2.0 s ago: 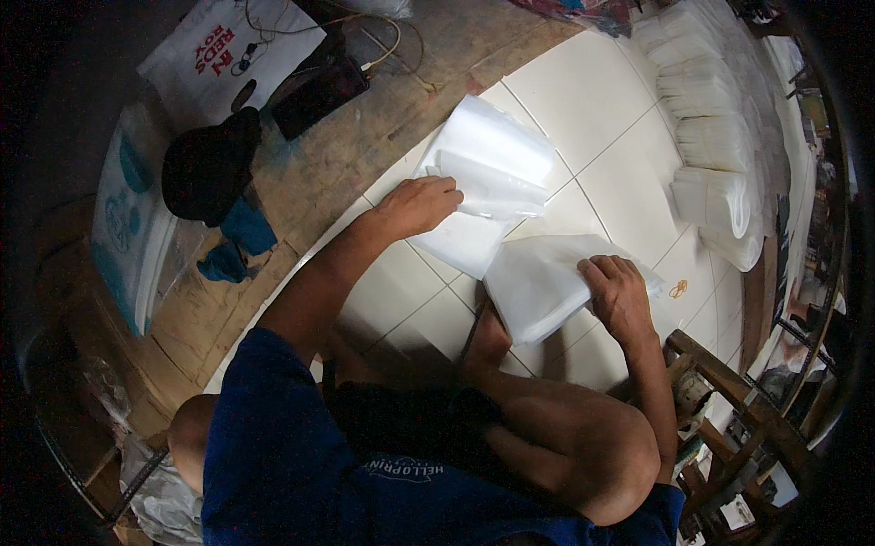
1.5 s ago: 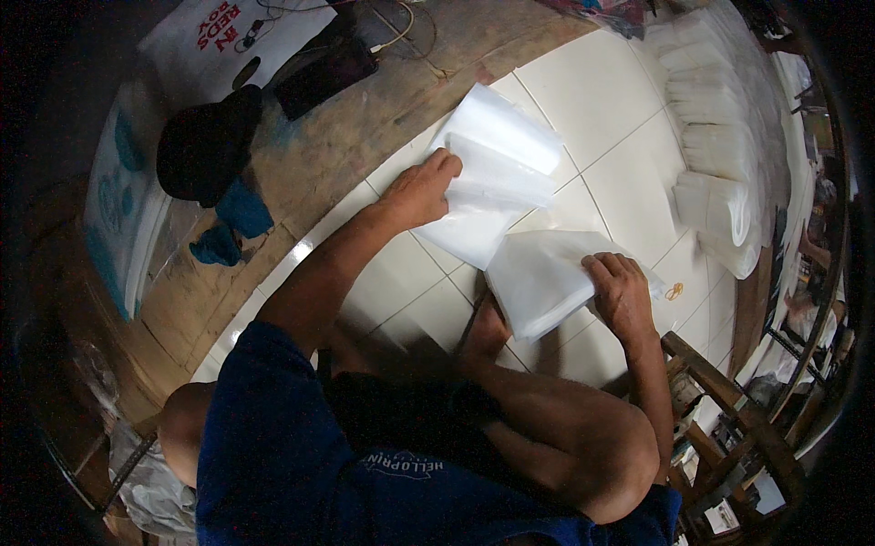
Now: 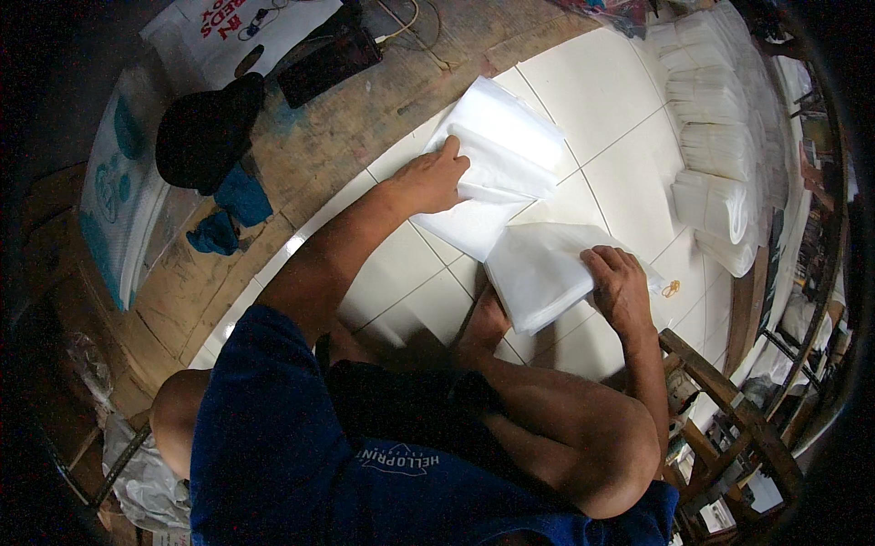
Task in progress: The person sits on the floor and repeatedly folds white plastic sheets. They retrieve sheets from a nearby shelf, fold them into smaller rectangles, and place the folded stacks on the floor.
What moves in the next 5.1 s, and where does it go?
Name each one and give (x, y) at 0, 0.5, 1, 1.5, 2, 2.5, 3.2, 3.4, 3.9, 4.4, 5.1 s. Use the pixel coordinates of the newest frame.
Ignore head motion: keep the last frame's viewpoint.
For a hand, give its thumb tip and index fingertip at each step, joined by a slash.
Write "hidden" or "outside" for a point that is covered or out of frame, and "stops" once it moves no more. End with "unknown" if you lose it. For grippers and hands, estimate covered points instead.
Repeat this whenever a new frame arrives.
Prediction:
stack of white plastic sheets: (494, 165) (486, 160) (486, 160) (486, 160) (486, 160) (486, 160) (490, 158) (491, 155) (475, 167) stops
stack of white plastic sheets: (547, 273) (564, 275) (589, 259) (612, 270) (610, 252) (607, 278) (596, 246) stops
left hand: (461, 196)/(456, 171) (547, 254)/(544, 202) (562, 283)/(567, 253) (559, 264)/(561, 256) (531, 249)/(541, 237) (559, 247)/(553, 239) (431, 188)/(432, 155) (432, 197)/(432, 151) (434, 196)/(428, 147) (453, 172)/(423, 140) (450, 165)/(443, 156)
right hand: (593, 279)/(591, 255) (597, 274)/(591, 247) (604, 279)/(604, 257) (630, 282)/(633, 272) (626, 287)/(632, 264) (642, 259)/(644, 250) (521, 223)/(513, 209) (499, 211)/(491, 199) (528, 140)/(520, 117) (506, 153)/(518, 106) (515, 143)/(528, 107)

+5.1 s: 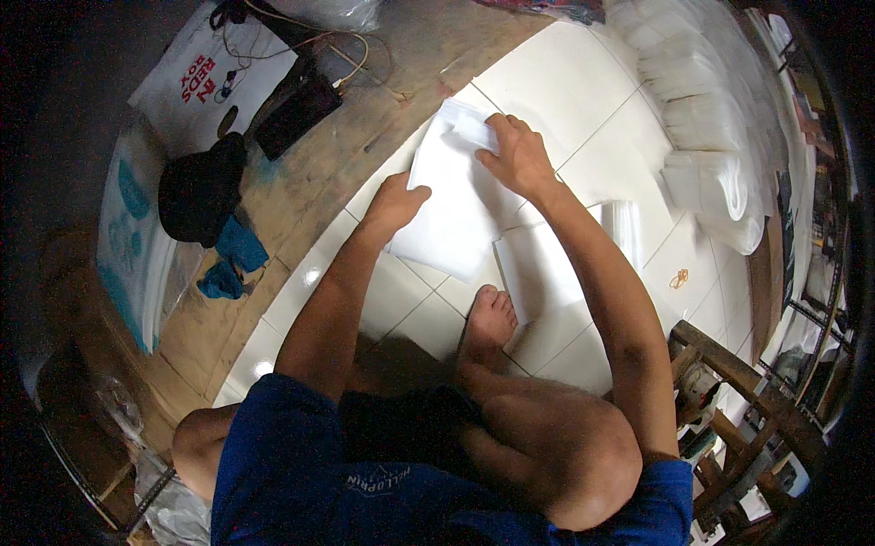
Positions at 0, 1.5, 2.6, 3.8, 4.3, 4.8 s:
stack of white plastic sheets: (453, 191) (562, 268) (578, 257) (581, 243) (573, 220) (584, 215)
left hand: (424, 192)/(419, 183) (514, 261)/(507, 245) (541, 266)/(531, 257) (514, 223)/(525, 202) (521, 229)/(521, 186) (527, 228)/(530, 182)
right hand: (484, 160)/(491, 121) (614, 277)/(631, 259) (608, 255)/(646, 225) (606, 237)/(606, 221) (590, 240)/(603, 183) (609, 237)/(617, 191)

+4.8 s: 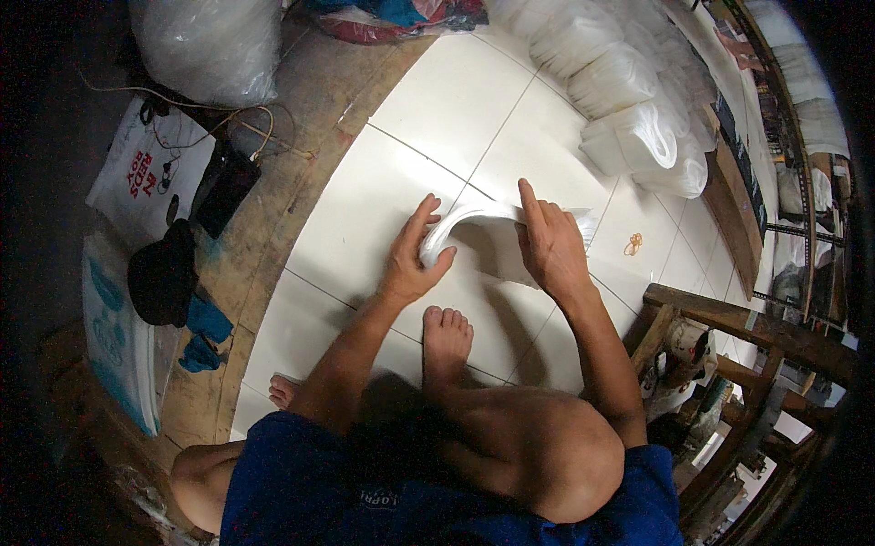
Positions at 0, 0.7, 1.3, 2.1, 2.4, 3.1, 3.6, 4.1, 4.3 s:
stack of white plastic sheets: (492, 216) (482, 214) (480, 205) (469, 207) (393, 168) (160, 380) hidden hidden hidden
left hand: (447, 243)/(437, 200) (462, 249)/(438, 199) (460, 240)/(445, 200) (441, 233)/(442, 193) (341, 210)/(351, 169) (133, 412)/(111, 377) unknown
right hand: (530, 228)/(523, 182) (509, 229)/(501, 168) (502, 218)/(486, 168) (503, 206)/(492, 179) (433, 172)/(400, 156) (201, 328)/(149, 287) unknown

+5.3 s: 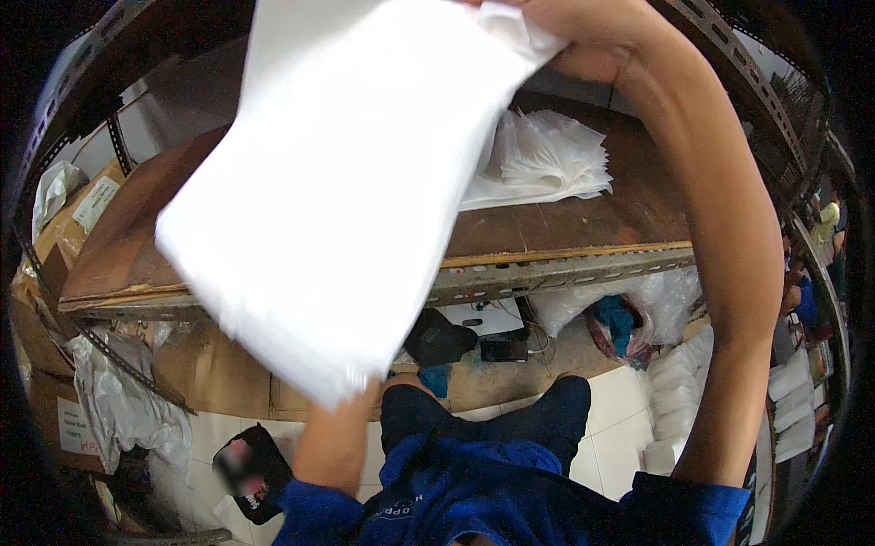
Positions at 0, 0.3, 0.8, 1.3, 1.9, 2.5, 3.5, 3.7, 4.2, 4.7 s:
stack of white plastic sheets: (353, 184) (323, 225) (338, 213) (412, 125) (454, 154) (454, 154) (464, 154) (473, 154) (491, 161) (504, 185)
folded stack of white plastic sheets: (533, 164) (533, 164) (533, 164) (533, 164) (533, 164) (501, 202) (519, 210) (528, 211) (562, 226) hidden
left hand: (285, 234)/(331, 188) (277, 305)/(314, 257) (262, 336)/(298, 284) (287, 110)/(333, 113) (394, 124)/(376, 156) (425, 122)/(379, 136) (432, 111)/(382, 122) (454, 102)/(424, 121) (453, 112)/(453, 137) (491, 141)/(483, 161)
right hand: outside/(429, 14) outside/(367, 27) (424, 36)/(411, 44) (481, 66)/(488, 68) (500, 124)/(512, 112) (497, 127)/(508, 132) (509, 116)/(503, 135) (516, 113)/(506, 130) (542, 122)/(530, 136) (553, 153)/(537, 163)

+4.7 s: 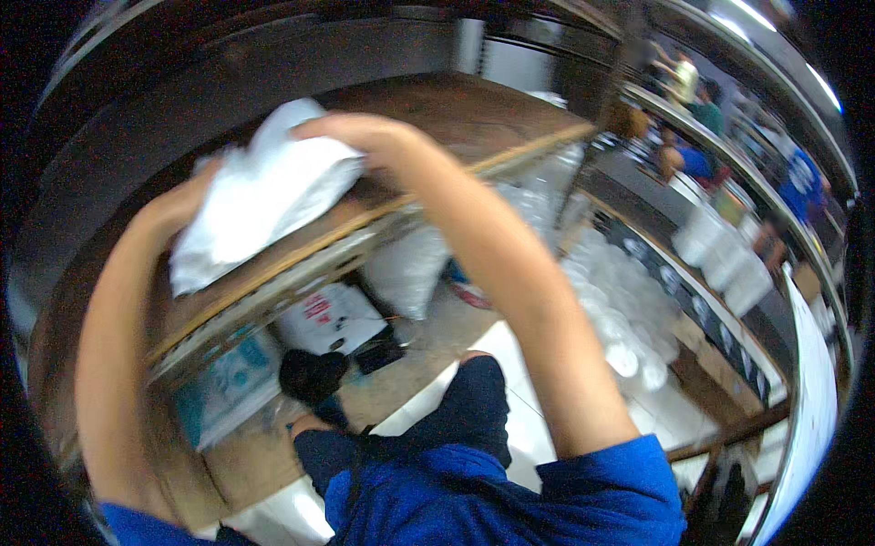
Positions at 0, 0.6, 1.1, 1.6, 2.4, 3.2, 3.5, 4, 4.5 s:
stack of white plastic sheets: (262, 195) (235, 195) (227, 186) (239, 196) (557, 197) (509, 330) (516, 352) (520, 389) (508, 402)
left hand: (231, 160)/(245, 179) (185, 155)/(183, 171) (173, 158)/(183, 172) (164, 145)/(192, 156) (546, 117)/(546, 136) (515, 320)/(496, 324) (523, 350)/(501, 343) (528, 380)/(510, 370) (515, 387)/(512, 398)
right hand: (289, 138)/(293, 153) (277, 132)/(285, 126) (278, 125)/(281, 124) (296, 110)/(280, 120) (561, 144)/(556, 121) (515, 339)/(523, 320) (514, 366)/(525, 353) (488, 393)/(500, 386) (494, 398)/(504, 396)

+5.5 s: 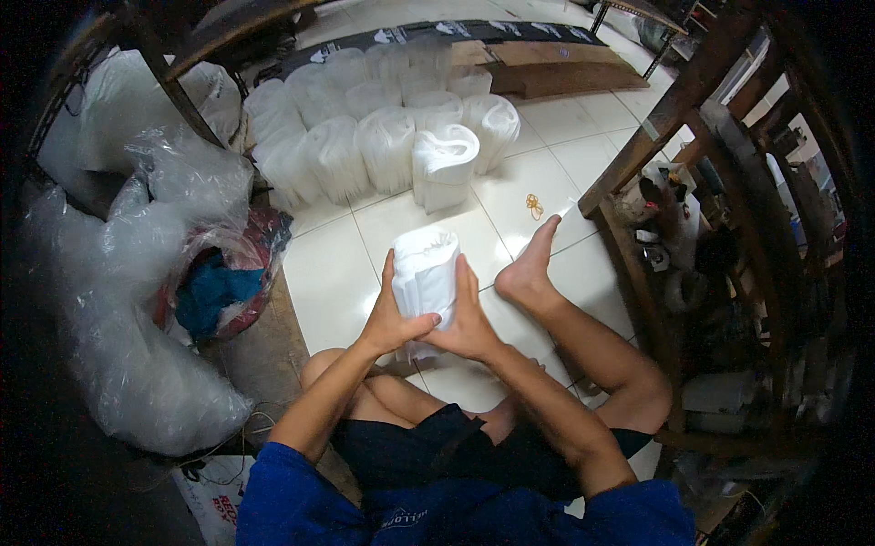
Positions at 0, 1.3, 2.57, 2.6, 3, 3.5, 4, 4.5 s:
stack of white plastic sheets: (425, 284) (459, 281) (449, 291) (451, 286) (448, 289) (470, 280) (469, 276) (469, 294)
orange rubber bands: (533, 206) (533, 206) (534, 211) (543, 205) hidden hidden hidden (523, 301)
left hand: (436, 320)/(396, 249) (460, 330)/(430, 270) (455, 331)/(446, 277) (455, 330)/(441, 272) (448, 328)/(443, 298) (465, 321)/(447, 258) (462, 313)/(433, 250) (451, 293)/(461, 280)
right hand: (419, 335)/(466, 256) (406, 306)/(412, 236) (538, 207)/(536, 208) (547, 205)/(544, 206) (685, 232)/(684, 236) (687, 237)/(691, 236) (604, 257)/(601, 259) (529, 287)/(533, 287)

